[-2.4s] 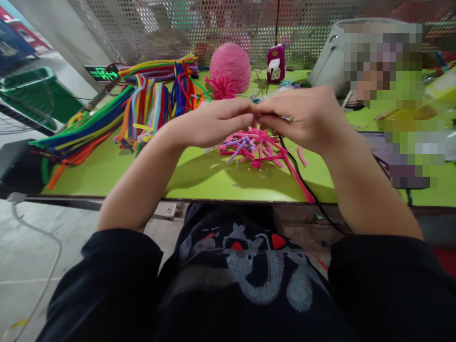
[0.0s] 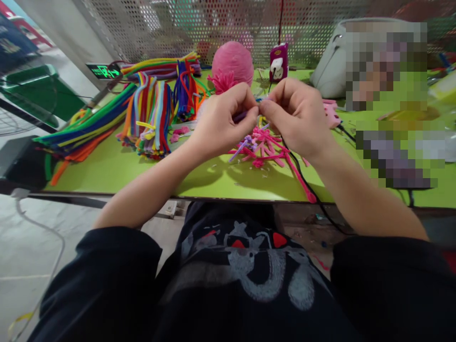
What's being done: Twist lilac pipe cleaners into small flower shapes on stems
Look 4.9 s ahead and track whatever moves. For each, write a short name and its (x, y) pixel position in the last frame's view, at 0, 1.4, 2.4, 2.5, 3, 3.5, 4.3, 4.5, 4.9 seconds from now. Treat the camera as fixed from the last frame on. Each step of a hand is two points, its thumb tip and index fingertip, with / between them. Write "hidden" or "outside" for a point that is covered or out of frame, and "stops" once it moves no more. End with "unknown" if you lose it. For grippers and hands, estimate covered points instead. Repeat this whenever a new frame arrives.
lilac pipe cleaner: (249, 112) (264, 121) (258, 111) (262, 111) (264, 109) (263, 116) (255, 129) stops
left hand: (259, 110)/(248, 118) (261, 128)/(244, 132) (257, 95)/(257, 103) (255, 96)/(254, 103) (259, 98)/(250, 107) (265, 103)/(256, 112) (259, 115)/(259, 125) (264, 111)/(258, 123) (270, 118)/(257, 125)
right hand: (250, 101)/(271, 111) (260, 120)/(284, 125) (249, 110)/(260, 115) (251, 113)/(264, 116) (256, 103)/(272, 114) (264, 105)/(257, 99) (270, 104)/(269, 113) (269, 104)/(269, 111) (267, 110)/(267, 117)

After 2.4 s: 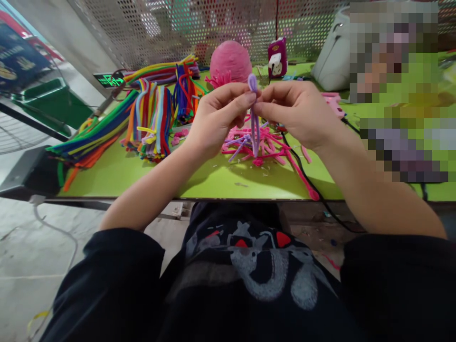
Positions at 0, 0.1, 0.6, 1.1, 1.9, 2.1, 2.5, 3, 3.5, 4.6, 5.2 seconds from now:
lilac pipe cleaner: (254, 109) (259, 109) (260, 107) (259, 114) (252, 128) (253, 123) (252, 125) (250, 130) (266, 115) (257, 120) (252, 119)
left hand: (253, 93)/(253, 101) (251, 94)/(251, 102) (254, 96)/(246, 106) (260, 101)/(252, 111) (256, 113)/(256, 123) (260, 109)/(255, 121) (266, 116)/(255, 123) (274, 118)/(253, 127) (277, 117)/(253, 122) (265, 124)/(248, 111) (259, 136)/(245, 112)
right hand: (245, 109)/(256, 113) (247, 112)/(261, 114) (251, 101)/(269, 111) (259, 103)/(252, 97) (265, 101)/(265, 111) (263, 102)/(265, 108) (262, 108)/(263, 115) (261, 119)/(266, 122) (262, 104)/(273, 119) (257, 121)/(260, 108) (254, 114)/(252, 115)

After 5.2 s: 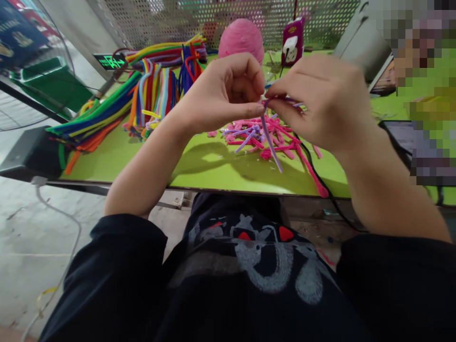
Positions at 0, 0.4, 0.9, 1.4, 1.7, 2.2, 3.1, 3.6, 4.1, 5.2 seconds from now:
lilac pipe cleaner: (266, 106) (271, 108) (271, 110) (271, 106) (270, 93) (268, 106) (268, 94) (273, 93) (274, 92) (269, 90)
left hand: (274, 124)/(259, 98) (279, 119)/(259, 104) (269, 125)/(267, 112) (271, 112)/(266, 113) (281, 106)/(261, 101) (275, 111)/(268, 111) (288, 87)/(266, 95) (269, 93)/(270, 103) (272, 92)/(274, 102) (272, 86)/(261, 107)
right hand: (268, 101)/(264, 102) (275, 107)/(278, 108) (269, 98)/(276, 101) (276, 97)/(279, 103) (272, 95)/(276, 100) (274, 108)/(278, 111) (275, 98)/(278, 91) (280, 94)/(289, 89) (283, 94)/(289, 88) (273, 99)/(284, 102)

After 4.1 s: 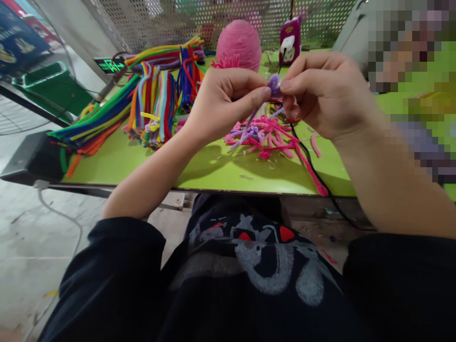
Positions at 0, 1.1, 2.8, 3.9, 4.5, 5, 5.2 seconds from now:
lilac pipe cleaner: (271, 92) (266, 91) (250, 102) (263, 88) (271, 81) (269, 83) (269, 90)
left hand: (269, 93)/(271, 102) (269, 86)/(259, 107) (257, 89)/(241, 103) (270, 78)/(254, 103) (276, 88)/(265, 94) (279, 85)/(262, 88) (280, 88)/(265, 90)
right hand: (280, 94)/(286, 88) (270, 99)/(281, 102) (249, 118)/(291, 108) (271, 88)/(273, 93) (272, 80)/(277, 79) (259, 101)/(276, 94) (256, 110)/(276, 105)

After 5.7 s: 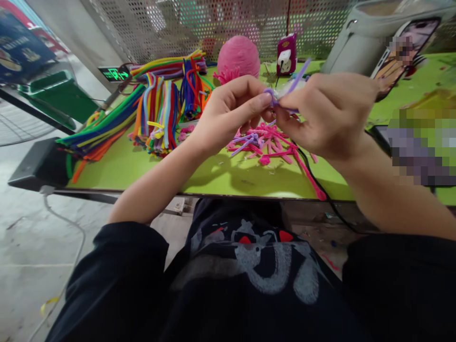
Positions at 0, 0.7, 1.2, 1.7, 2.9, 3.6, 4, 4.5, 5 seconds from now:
lilac pipe cleaner: (275, 101) (273, 101) (272, 106) (269, 109) (278, 103) (274, 103) (271, 110) stops
left hand: (278, 92)/(261, 108) (280, 108)/(259, 112) (276, 100)/(266, 112) (276, 109)/(261, 118) (276, 128)/(278, 124) (275, 114)/(265, 119) (270, 110)/(274, 97) (272, 124)/(262, 118) (271, 115)/(261, 114)
right hand: (268, 115)/(280, 113) (267, 99)/(285, 92) (269, 99)/(275, 98) (267, 114)/(269, 106) (272, 112)/(286, 85) (268, 102)/(276, 103) (269, 111)/(276, 114) (265, 110)/(277, 112) (270, 110)/(274, 113)

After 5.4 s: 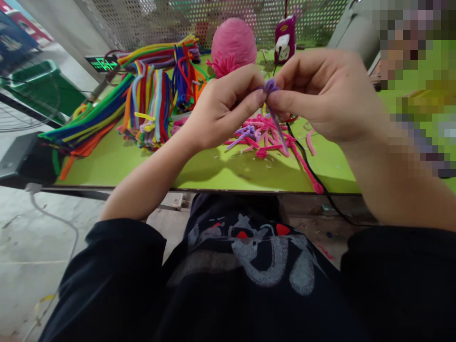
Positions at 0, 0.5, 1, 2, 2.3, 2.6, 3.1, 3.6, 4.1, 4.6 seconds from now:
lilac pipe cleaner: (271, 96) (267, 96) (263, 98) (265, 95) (267, 99) (268, 106) (269, 100) (267, 100) (275, 138) (267, 86)
left hand: (272, 97)/(255, 107) (266, 92)/(253, 112) (262, 94)/(249, 108) (264, 97)/(253, 112) (268, 103)/(255, 118) (271, 105)/(254, 128) (271, 102)/(249, 125) (273, 100)/(245, 126) (283, 141)/(252, 149) (273, 83)/(246, 118)
right hand: (256, 112)/(273, 102) (263, 96)/(266, 102) (263, 93)/(272, 91) (265, 93)/(273, 89) (268, 101)/(272, 98) (270, 106)/(271, 109) (277, 98)/(266, 83) (271, 113)/(271, 106) (285, 101)/(296, 109) (260, 101)/(273, 90)

